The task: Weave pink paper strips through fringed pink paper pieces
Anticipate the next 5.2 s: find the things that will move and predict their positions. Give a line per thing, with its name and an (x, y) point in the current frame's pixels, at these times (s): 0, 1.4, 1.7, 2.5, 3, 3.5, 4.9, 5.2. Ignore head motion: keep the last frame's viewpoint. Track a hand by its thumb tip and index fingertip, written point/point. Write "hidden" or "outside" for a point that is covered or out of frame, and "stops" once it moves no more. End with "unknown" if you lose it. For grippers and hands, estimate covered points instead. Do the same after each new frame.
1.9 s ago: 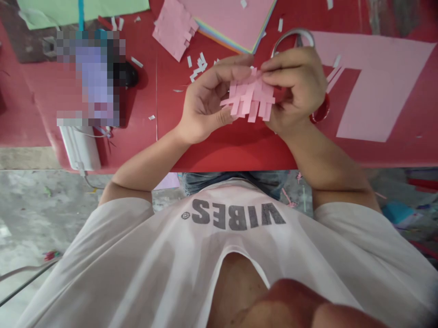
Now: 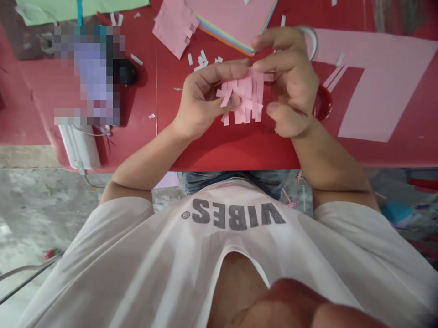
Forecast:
pink fringed woven paper piece: (244, 94) (236, 92) (238, 92) (242, 92) (243, 88) (244, 86) (244, 79) (241, 73)
left hand: (233, 111)/(242, 70) (230, 103)/(236, 67) (233, 100)/(240, 66) (235, 123)/(248, 70) (238, 110)/(241, 67) (237, 112)/(241, 71) (230, 94)/(224, 66) (228, 87)/(224, 61)
right hand: (272, 111)/(256, 71) (250, 121)/(244, 83) (242, 122)/(243, 83) (247, 120)/(257, 83) (243, 123)/(254, 81) (251, 109)/(251, 88) unknown

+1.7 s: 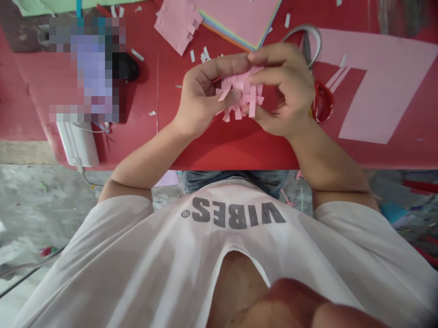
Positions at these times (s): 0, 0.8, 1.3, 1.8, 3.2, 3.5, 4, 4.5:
pink fringed woven paper piece: (242, 90) (246, 90) (248, 86) (248, 84) (248, 77) (246, 71) stops
left hand: (237, 98)/(246, 63) (239, 122)/(253, 68) (241, 108)/(246, 64) (241, 111)/(246, 69) (234, 92)/(229, 64) (232, 85)/(229, 58) (238, 82)/(230, 56) (238, 90)/(229, 59)
right hand: (246, 121)/(248, 81) (251, 119)/(263, 81) (247, 122)/(260, 79) (255, 108)/(256, 86) unknown

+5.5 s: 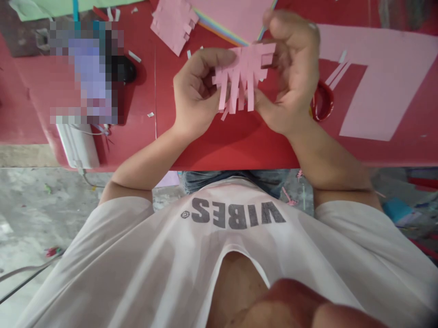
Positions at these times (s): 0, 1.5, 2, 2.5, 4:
pink fringed woven paper piece: (242, 72) (243, 83) stops
left hand: (235, 98)/(227, 61) (238, 108)/(235, 70) (233, 101)/(233, 71) stops

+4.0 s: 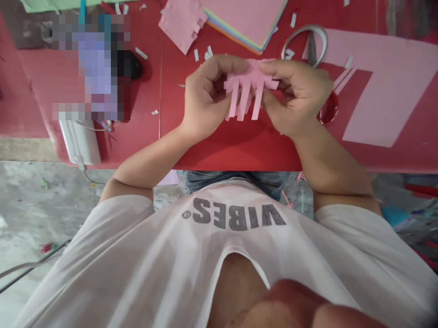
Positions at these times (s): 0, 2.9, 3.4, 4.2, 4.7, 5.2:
pink fringed woven paper piece: (250, 83) (245, 69) (247, 70) (241, 60) (246, 63) (247, 65)
left hand: (243, 101)/(241, 71) (231, 76)/(236, 55) (237, 75)/(236, 56) (233, 67)/(230, 48) (236, 72)/(237, 53) (238, 73)/(238, 54)

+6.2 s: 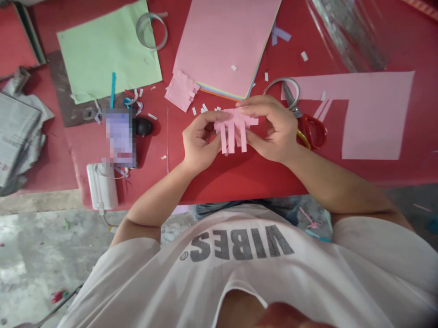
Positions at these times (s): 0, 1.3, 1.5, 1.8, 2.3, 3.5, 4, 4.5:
left hand: (229, 131)/(229, 118) (231, 136)/(232, 123) (231, 136)/(232, 122) (233, 136)/(231, 123) (216, 142)/(230, 122) (215, 132)/(229, 123) (229, 147)/(229, 122) (228, 143)/(226, 123)
right hand: (240, 135)/(239, 114) (240, 137)/(239, 125) (240, 133)/(240, 122) (240, 133)/(239, 122) (240, 140)/(242, 120) (246, 141)/(245, 122) (244, 146)/(244, 123) (244, 142)/(244, 125)

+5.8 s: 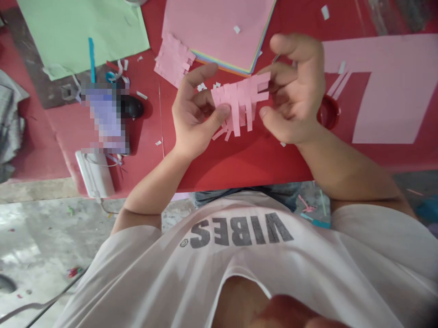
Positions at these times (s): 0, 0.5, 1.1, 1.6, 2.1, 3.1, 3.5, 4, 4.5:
pink fringed woven paper piece: (238, 100) (239, 99) (237, 101) (233, 99) (234, 99) (236, 100) (237, 100) (239, 105) (237, 113)
left hand: (220, 114)/(210, 67) (226, 107)/(217, 80) (230, 120)/(223, 90) (228, 114)/(222, 89) (228, 108)/(220, 91) (228, 116)/(223, 93) (230, 117)/(224, 96) (236, 124)/(230, 102) (239, 133)/(235, 107)
right hand: (258, 113)/(269, 46) (238, 112)/(238, 99) (245, 103)/(243, 105) (244, 108)/(245, 103) (250, 102)/(250, 102) (251, 103)/(256, 110) (237, 108)/(241, 112) (238, 110)/(249, 122) (257, 118)/(259, 99)

